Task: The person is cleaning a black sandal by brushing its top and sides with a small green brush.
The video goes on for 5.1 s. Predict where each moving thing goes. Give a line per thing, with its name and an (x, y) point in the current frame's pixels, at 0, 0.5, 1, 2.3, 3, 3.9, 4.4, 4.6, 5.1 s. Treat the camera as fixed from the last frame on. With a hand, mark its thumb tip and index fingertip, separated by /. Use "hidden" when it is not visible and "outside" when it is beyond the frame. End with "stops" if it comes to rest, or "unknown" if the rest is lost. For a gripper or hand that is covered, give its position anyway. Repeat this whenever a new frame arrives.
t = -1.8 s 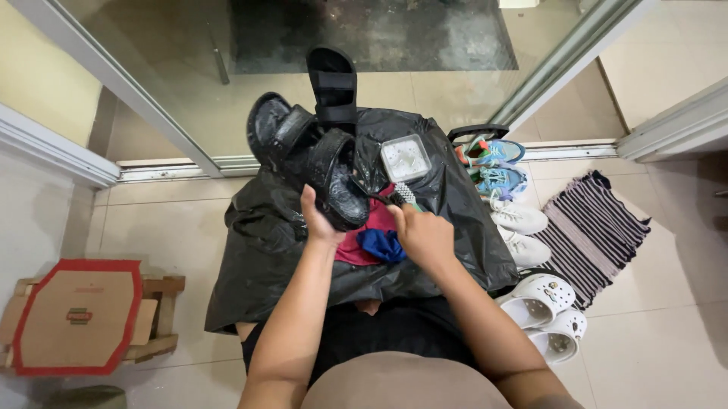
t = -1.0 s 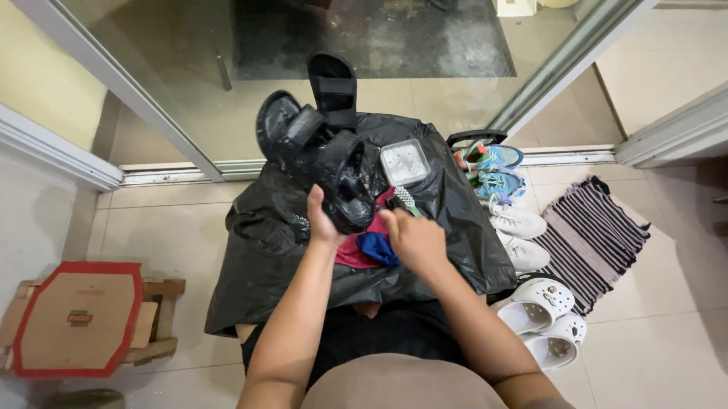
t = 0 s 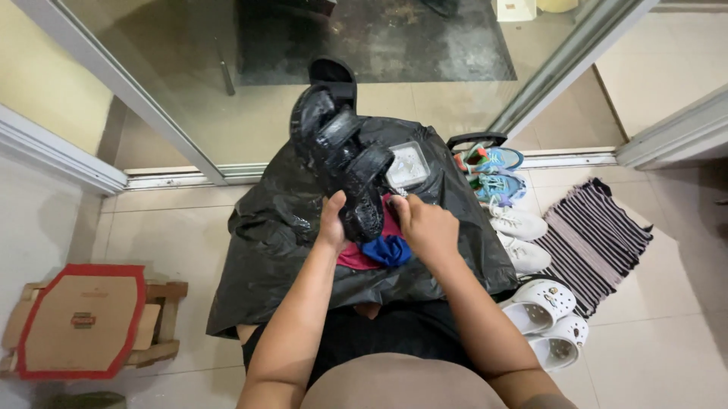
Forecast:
black two-strap sandal: (339, 161) (339, 163) (355, 168) (357, 163) (298, 154) (357, 175) (333, 166) (333, 171) (325, 164)
thin black brush: (389, 190) (376, 202) (397, 199) (396, 193) (378, 204) (404, 155) (390, 176) (383, 186) (378, 191)
left hand: (343, 193)/(351, 177) (348, 198)/(351, 176) (363, 214)/(365, 192) (373, 210)/(367, 197) (326, 189)/(318, 172) (290, 177)/(349, 171) (317, 214)/(332, 197) (318, 205)/(340, 174) (336, 204)/(304, 153)
right hand: (397, 201)/(411, 213) (387, 213)/(400, 221) (404, 190)/(414, 200) (399, 198)/(411, 207) (398, 225)/(404, 234) (391, 175)/(391, 165) (401, 192)/(390, 200) (390, 199)/(387, 205) (392, 204)/(403, 212)

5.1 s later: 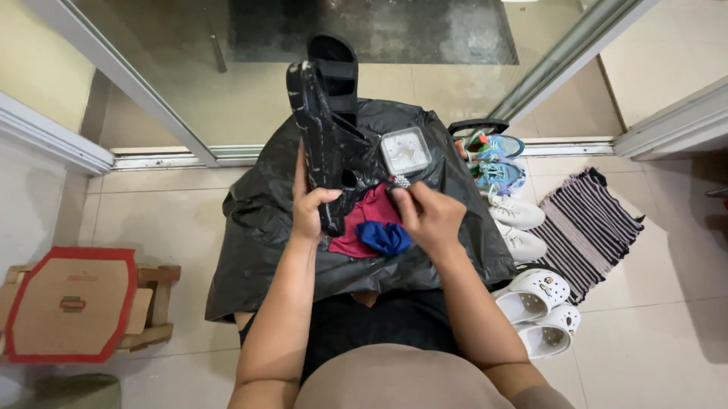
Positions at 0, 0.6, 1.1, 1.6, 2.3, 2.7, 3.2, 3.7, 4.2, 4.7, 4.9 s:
black two-strap sandal: (328, 148) (335, 141) (344, 144) (348, 147) (369, 162) (372, 162) (369, 160) (371, 163) (376, 169) stops
thin black brush: (382, 178) (392, 161) (380, 179) (389, 176) (391, 187) (384, 195) (411, 155) (398, 175) (428, 131) (434, 133) (396, 174)
left hand: (339, 191)/(306, 136) (354, 197)/(316, 136) (356, 199)/(323, 138) (362, 201)/(326, 139) (364, 215)/(354, 149) (362, 218)/(357, 153) (361, 216)/(350, 151) (363, 223)/(353, 155) (361, 229)/(361, 162) stops
right hand: (397, 192)/(407, 201) (409, 179)/(428, 198) (399, 194)/(418, 205) (394, 190)/(408, 205) (402, 183)/(430, 191) (395, 194)/(419, 198) (426, 163)/(451, 177) (420, 173)/(441, 187) (449, 146)/(464, 170) (457, 143)/(469, 169) (419, 178)/(447, 192)

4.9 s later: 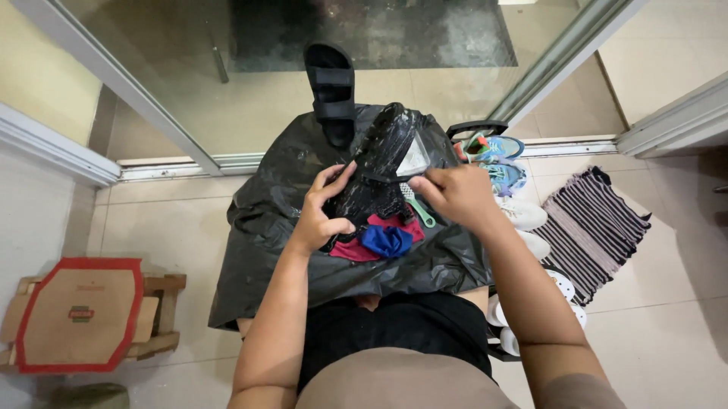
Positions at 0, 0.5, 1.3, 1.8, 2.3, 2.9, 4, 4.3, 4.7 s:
black two-strap sandal: (373, 173) (371, 182) (365, 199) (351, 194) (366, 206) (365, 205) (369, 201) (374, 208) (378, 191)
thin black brush: (390, 178) (431, 130) (399, 154) (397, 177) (409, 202) (407, 196) (427, 181) (417, 183) (424, 184)
left hand: (356, 234)/(355, 167) (351, 241)/(359, 172) (362, 249)/(357, 180) (367, 225)/(345, 162) (362, 238)/(369, 173) (364, 243)/(372, 175) (373, 239)/(371, 168) (374, 240)/(378, 183) (383, 228)/(380, 183)
right hand: (413, 181)/(441, 194) (453, 146)/(465, 169) (415, 169)/(421, 200) (420, 180)/(416, 178) (383, 213)/(436, 193) (376, 212)/(427, 185) (399, 181)/(450, 167) (387, 198)/(436, 178) (387, 202)/(429, 186)

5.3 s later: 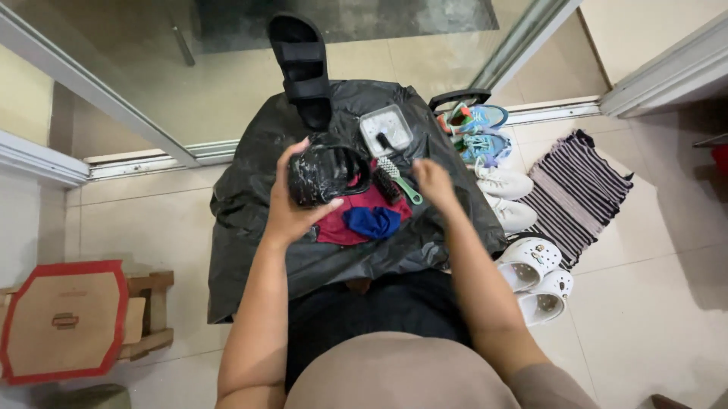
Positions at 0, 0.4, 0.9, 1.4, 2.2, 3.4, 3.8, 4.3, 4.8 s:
black two-strap sandal: (326, 175) (311, 190) (299, 188) (305, 194) (311, 201) (317, 197) (318, 202) (308, 176) (309, 164)
green scrub brush: (399, 181) (399, 181) (391, 169) (399, 168) (387, 127) (392, 125) (390, 131) (391, 118) (373, 93)
thin black brush: (392, 150) (393, 178) hidden hidden hidden hidden hidden hidden hidden
left hand: (340, 203)/(301, 145) (329, 207)/(283, 170) (294, 187)/(279, 186) (275, 185)/(284, 186) (294, 193)/(289, 176) (306, 188)/(298, 169) (309, 198)/(301, 173) (280, 192)/(275, 156) (291, 180)/(272, 154)
right hand: (417, 164)/(415, 173) (409, 190)/(412, 185) (406, 189)/(406, 185) (413, 193)/(413, 178) (402, 137)/(407, 136) (405, 143)/(410, 146) (401, 143)/(406, 149) (405, 135)/(401, 137) (399, 107)/(395, 129)

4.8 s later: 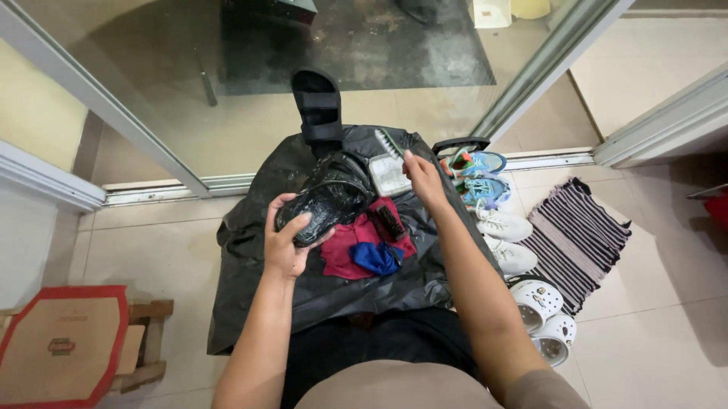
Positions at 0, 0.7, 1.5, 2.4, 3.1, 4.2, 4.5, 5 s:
black two-strap sandal: (325, 202) (339, 204) (341, 202) (342, 203) (342, 198) (328, 192) (328, 190) (324, 186)
green scrub brush: (391, 145) (359, 167) (358, 174) (353, 194) (349, 183) (375, 204) stops
left hand: (309, 217)/(292, 193) (331, 243)/(322, 196) (325, 245)/(326, 218) (326, 242)/(332, 216) (329, 239)/(333, 213) (316, 235)/(312, 206) (316, 236)/(305, 210) (316, 230)/(289, 201)
right hand: (407, 153)/(403, 172) (370, 175)/(398, 182) (371, 186)/(402, 190) (362, 204)/(390, 204) (360, 196)/(384, 200) (386, 220)/(386, 231) (388, 219)/(380, 228) (388, 222)/(377, 228)

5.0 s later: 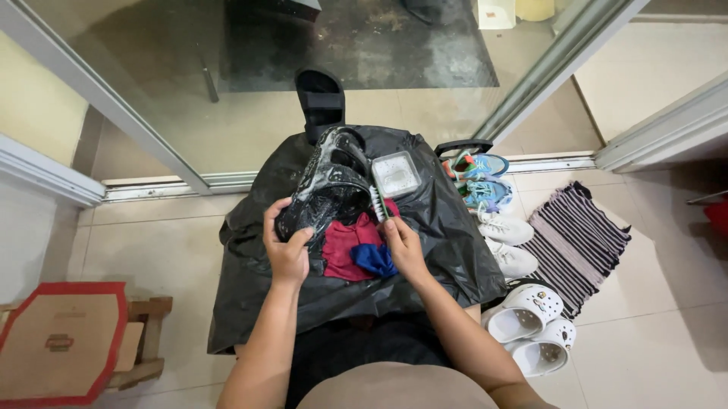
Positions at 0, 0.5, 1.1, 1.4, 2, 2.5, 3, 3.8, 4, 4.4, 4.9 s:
black two-strap sandal: (326, 186) (342, 184) (341, 182) (349, 193) (346, 195) (340, 181) (347, 180) (337, 182) (343, 179) (335, 179) (342, 181)
green scrub brush: (379, 206) (351, 203) (347, 210) (355, 186) (390, 143) (357, 185) (343, 198) (357, 173) (343, 200) (345, 204) (347, 206)
left hand: (317, 230)/(290, 201) (333, 237)/(314, 186) (332, 229)/(324, 190) (333, 226)/(334, 197) (322, 223)/(322, 196) (317, 217)/(315, 187) (324, 220)/(318, 193) (325, 221)/(318, 182) (329, 219)/(320, 179) (325, 217)/(315, 181) (328, 218)/(322, 185)
right hand: (389, 223)/(378, 228) (362, 217)/(375, 214) (360, 226)/(381, 226) (370, 201)/(391, 208) (399, 161)/(420, 172) (369, 200)/(395, 200) (355, 214)/(384, 214) (368, 191)/(394, 200) (356, 215)/(381, 216) (358, 222)/(382, 222) (357, 222)/(382, 222)

